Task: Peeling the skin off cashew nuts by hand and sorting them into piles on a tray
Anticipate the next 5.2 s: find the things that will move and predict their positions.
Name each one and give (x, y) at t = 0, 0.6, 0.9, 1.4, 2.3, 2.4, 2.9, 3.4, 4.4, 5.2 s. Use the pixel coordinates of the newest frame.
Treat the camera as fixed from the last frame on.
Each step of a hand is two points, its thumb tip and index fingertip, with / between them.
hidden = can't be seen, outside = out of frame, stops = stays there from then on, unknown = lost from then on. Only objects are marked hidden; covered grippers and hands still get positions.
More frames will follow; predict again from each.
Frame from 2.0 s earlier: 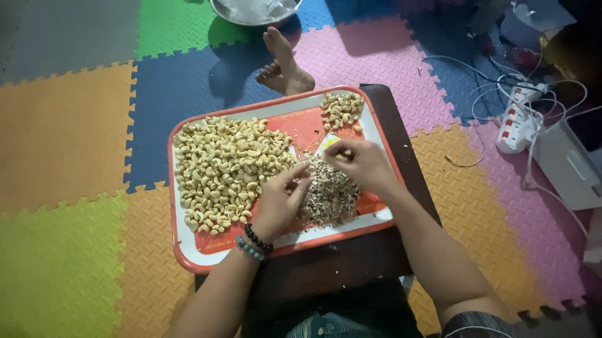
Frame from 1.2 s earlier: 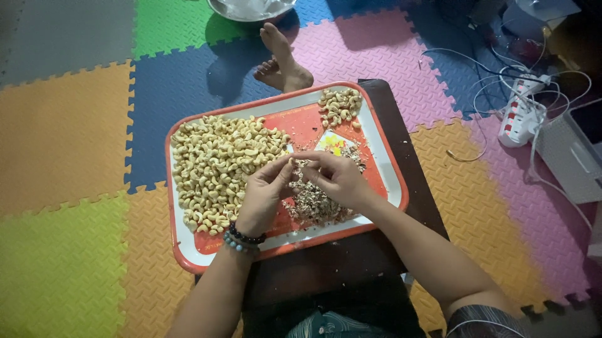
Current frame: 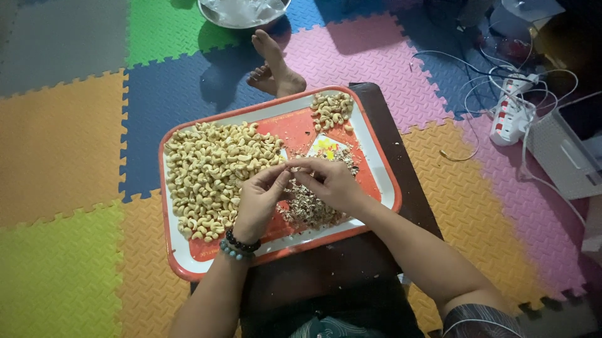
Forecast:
left hand: (288, 171)/(290, 163) (280, 167)/(288, 165) (281, 167)/(289, 164) (278, 165)/(287, 169) (278, 165)/(287, 172) (278, 164)/(287, 171) (289, 170)/(291, 164) (292, 176)/(287, 165) (298, 178)/(288, 168) (292, 175)/(293, 167)

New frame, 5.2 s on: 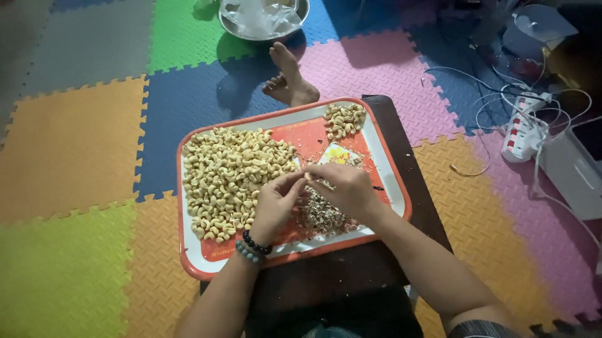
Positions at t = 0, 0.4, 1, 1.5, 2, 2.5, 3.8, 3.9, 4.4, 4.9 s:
small dark-handled peeling knife: (329, 181) hidden hidden hidden (340, 183) (337, 184) (345, 188) stops
left hand: (302, 181)/(303, 173) (300, 181)/(301, 178) (312, 181)/(313, 174) (318, 179)/(317, 171) (312, 181)/(310, 166) (307, 179)/(310, 169) (306, 178)/(311, 173) stops
right hand: (308, 180)/(306, 170) (335, 153)/(329, 136) (351, 131)/(350, 114) (360, 142)/(359, 118) (323, 179)/(318, 172) (322, 181)/(317, 168) (322, 178)/(314, 172) stops

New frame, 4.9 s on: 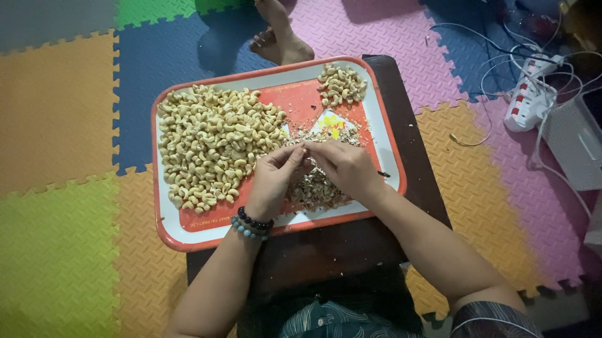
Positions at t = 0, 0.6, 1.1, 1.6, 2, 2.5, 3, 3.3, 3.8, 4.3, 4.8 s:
small dark-handled peeling knife: (337, 161) (369, 125) (408, 139) (412, 138) (344, 141) (330, 152) (330, 157) stops
cashew nut: (304, 148) (243, 122) hidden hidden hidden hidden hidden hidden hidden hidden hidden
cashew nut: hidden hidden hidden (349, 113) (325, 133) (297, 142) (298, 145) (301, 146) stops
left hand: (300, 150)/(305, 144) (235, 128)/(236, 121) (279, 149)/(281, 134) (303, 153)/(304, 146) (297, 152)/(298, 137) (291, 147)/(293, 139) (290, 146)/(294, 144) (299, 151)/(299, 140) stops
right hand: (313, 151)/(305, 144) (352, 112)/(343, 105) (352, 115)/(344, 101) (351, 114)/(354, 111) (325, 134)/(327, 128) (312, 149)/(309, 134) (312, 152)/(303, 138) (314, 152)/(307, 138) (316, 155)/(306, 145) (315, 156)/(305, 149) (313, 158)/(306, 150)

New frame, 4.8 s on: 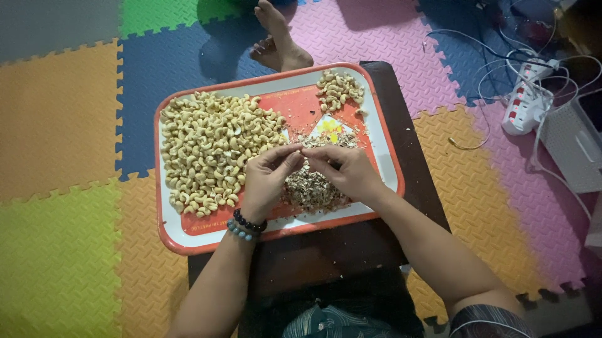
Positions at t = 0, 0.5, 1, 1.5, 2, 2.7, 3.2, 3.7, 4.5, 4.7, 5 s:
right hand: (312, 161)/(304, 154) (314, 161)/(305, 153) (310, 159)/(304, 155) (314, 158)/(304, 144) (312, 158)/(304, 148) (316, 155)/(308, 139) (313, 154)/(305, 149) stops

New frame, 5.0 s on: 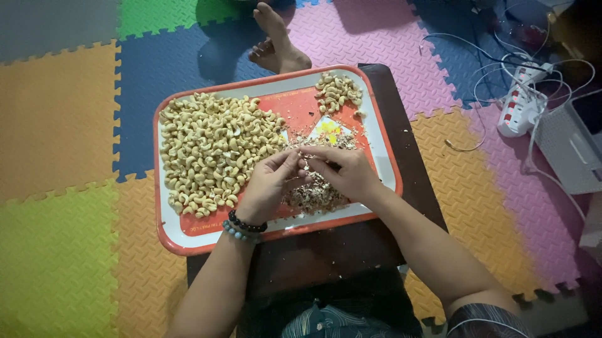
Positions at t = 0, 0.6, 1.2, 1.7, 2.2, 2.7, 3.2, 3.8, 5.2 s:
left hand: (294, 153)/(303, 148) (297, 153)/(306, 152) (289, 148)/(292, 146) (292, 149)/(297, 152) (293, 153)/(296, 155) (297, 155)/(297, 156) (298, 153)/(299, 153) (293, 153)/(297, 151) (265, 141)/(264, 132)
right hand: (312, 160)/(303, 149) (313, 155)/(304, 148) (313, 160)/(301, 149) (314, 156)/(302, 144) (310, 158)/(301, 148) (313, 158)/(303, 152) (312, 154)/(306, 148) (308, 160)/(301, 153) (355, 116)/(356, 95)

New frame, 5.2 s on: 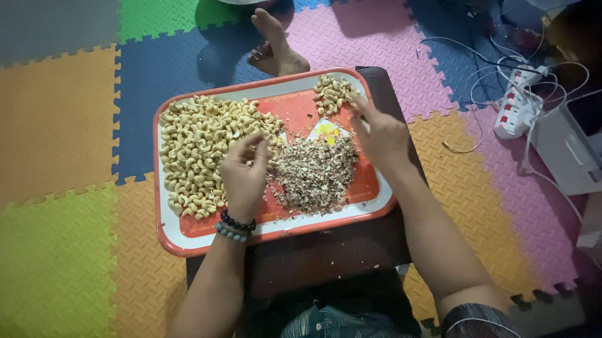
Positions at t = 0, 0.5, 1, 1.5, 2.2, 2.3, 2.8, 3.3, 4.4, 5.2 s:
small dark-handled peeling knife: hidden (335, 150) (329, 160) (326, 161) (376, 170) (329, 161) (375, 174) (331, 160) (330, 165) (327, 165)
cashew nut: hidden (311, 143) (295, 146) (296, 148) (302, 155) (302, 151) (301, 154) (301, 151) (304, 155) (300, 157)
left hand: (264, 142)/(262, 134) (300, 158)/(297, 139) (288, 153)/(292, 145) (295, 157)/(297, 144) (297, 158)/(300, 150) (298, 159)/(299, 148) (297, 160)/(300, 151) (298, 158)/(299, 149) (302, 159)/(302, 150) (304, 163)/(299, 150)
right hand: (353, 117)/(353, 97) (309, 154)/(312, 128) (313, 156)/(301, 140) (312, 158)/(299, 141) (313, 151)/(300, 142) (315, 153)/(304, 144) (311, 156)/(300, 147) (315, 156)/(306, 145) (313, 154)/(303, 147) (309, 160)/(301, 149)

